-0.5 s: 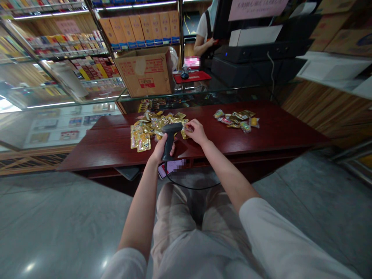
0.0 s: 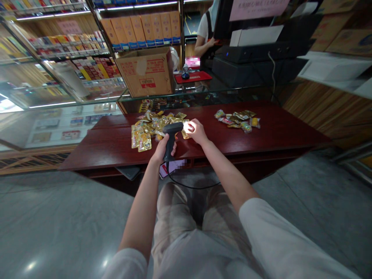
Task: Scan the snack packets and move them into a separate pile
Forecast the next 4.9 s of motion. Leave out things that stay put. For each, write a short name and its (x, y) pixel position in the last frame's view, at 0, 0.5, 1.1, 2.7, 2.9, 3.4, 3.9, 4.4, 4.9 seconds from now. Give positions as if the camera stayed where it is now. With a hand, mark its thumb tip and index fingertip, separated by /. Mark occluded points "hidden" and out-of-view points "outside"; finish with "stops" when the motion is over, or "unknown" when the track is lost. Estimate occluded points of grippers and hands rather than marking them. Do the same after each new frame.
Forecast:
black barcode scanner: (171, 136) (165, 135) (166, 134) (165, 134) stops
small clear-wrapped snack: (188, 127) (199, 123) (210, 118) stops
gold foil snack packet: (186, 135) (186, 135) (196, 121) hidden hidden hidden hidden hidden hidden
gold foil snack packet: hidden (182, 123) (182, 123) (181, 123) (180, 123) (179, 119) (182, 116) (226, 105) (226, 105)
left hand: (168, 131)/(175, 141) (161, 128)/(169, 141) (162, 128)/(169, 140) (160, 128)/(169, 138) (159, 127)/(169, 136) (161, 128)/(170, 137) (159, 127)/(169, 136) stops
right hand: (186, 130)/(185, 126) (205, 122)/(217, 113) (193, 130)/(197, 124) (184, 126)/(185, 118) (180, 128)/(184, 123) (182, 125)/(186, 121) (186, 123)/(187, 116) (185, 126)/(184, 120) (180, 134)/(184, 126)

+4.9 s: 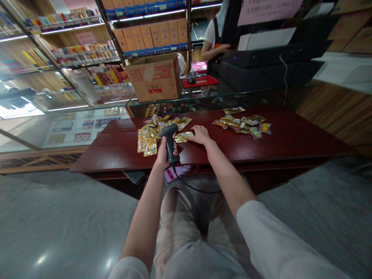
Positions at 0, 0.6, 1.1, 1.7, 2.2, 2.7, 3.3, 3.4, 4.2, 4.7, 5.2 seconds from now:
gold foil snack packet: (184, 137) (185, 133) (187, 132) (194, 121) hidden hidden hidden hidden hidden hidden hidden
gold foil snack packet: hidden hidden hidden hidden hidden (179, 135) (184, 141) (184, 139) (188, 131) (189, 130) (194, 125)
right hand: (186, 139)/(190, 130) (188, 130)/(192, 129) (189, 130)/(192, 128) (198, 118)/(201, 120) (190, 127)/(189, 125) (179, 137)/(179, 131) (185, 139)/(189, 135) (186, 136)/(189, 135) (186, 135)/(187, 129) (189, 134)/(189, 128) (199, 128)/(199, 121)

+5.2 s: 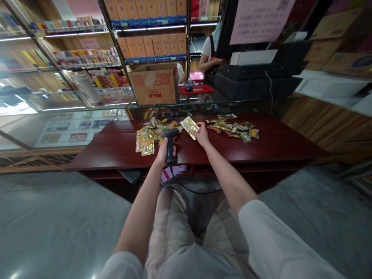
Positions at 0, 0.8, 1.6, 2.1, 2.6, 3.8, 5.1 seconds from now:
black barcode scanner: (170, 140) (165, 136) (166, 137) (168, 137) (171, 140) (162, 136) (170, 138)
gold foil snack packet: (190, 128) (223, 141) stops
orange snack packet: hidden (175, 134) (191, 132) (191, 134) hidden (213, 132) (213, 132)
orange snack packet: hidden hidden hidden hidden hidden (170, 131) (187, 135)
left hand: (167, 134)/(173, 144) (163, 131)/(168, 140) (164, 131)/(170, 141) (167, 132)/(174, 141) (170, 134)/(175, 144) (158, 130)/(166, 141) (169, 132)/(174, 143)
right hand: (195, 131)/(195, 125) (180, 130)/(186, 129) (187, 135)/(192, 131) (186, 137)/(189, 133) unknown

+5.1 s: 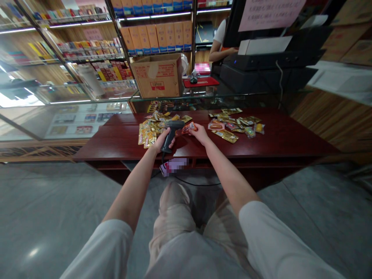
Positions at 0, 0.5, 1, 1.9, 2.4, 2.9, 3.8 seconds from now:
black barcode scanner: (172, 131) (172, 131) (168, 130) (166, 128) (167, 129) (174, 132) (157, 123)
orange snack packet: (189, 129) (190, 129) (198, 128) (212, 127) (212, 127) (212, 127) hidden
gold foil snack packet: (186, 119) (186, 119) (186, 119) (185, 129) (194, 134) (195, 131) (212, 123)
left hand: (171, 125)/(176, 136) (172, 125)/(177, 135) (165, 123)/(173, 132) (163, 122)/(170, 131) (164, 122)/(172, 132) (174, 127)/(179, 138) (153, 120)/(160, 128)
right hand: (187, 131)/(187, 127) (188, 132)/(187, 128) (206, 128)/(205, 127) (184, 136)/(188, 137) (193, 143)/(199, 132) (193, 136)/(194, 128) (216, 125)/(216, 121)

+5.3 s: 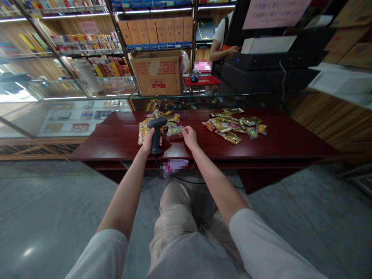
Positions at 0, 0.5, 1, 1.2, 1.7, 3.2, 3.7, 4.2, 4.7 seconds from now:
green snack in clear wrapper: (174, 131) (180, 126) (181, 125) (184, 123) hidden hidden hidden hidden hidden
yellow snack in clear wrapper: hidden hidden hidden hidden (213, 132) hidden hidden (221, 133) (221, 133)
right hand: (182, 129)/(181, 131) (187, 125)/(188, 128) (187, 125)/(186, 126) (191, 124)/(190, 125) (221, 134)/(218, 135) (213, 135)/(211, 135) (213, 133)/(212, 134) (198, 130)/(194, 122) (170, 130)/(170, 127)

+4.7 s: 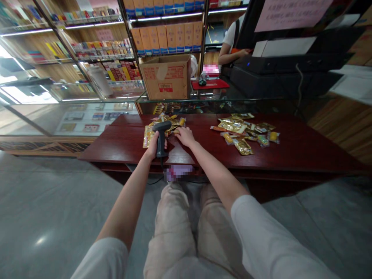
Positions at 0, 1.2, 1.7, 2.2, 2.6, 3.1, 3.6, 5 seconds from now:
black barcode scanner: (161, 134) (185, 139) (186, 140) (192, 144) (192, 144) (182, 137) (178, 136) (185, 138)
green snack in clear wrapper: (176, 132) (214, 134) (213, 136) (212, 137) (211, 138) (221, 136) hidden hidden
left hand: (157, 128)/(168, 136) (183, 132)/(191, 143) (184, 134)/(192, 145) (192, 137)/(197, 150) (193, 136)/(197, 149) (180, 130)/(187, 142) (174, 130)/(182, 140) (181, 133)/(188, 142)
right hand: (175, 134)/(175, 131) (205, 140)/(212, 127) (213, 132)/(214, 128) (211, 131)/(217, 132) (210, 130)/(214, 131) (226, 129)/(231, 123) (218, 135)/(218, 132) (204, 127)/(206, 132)

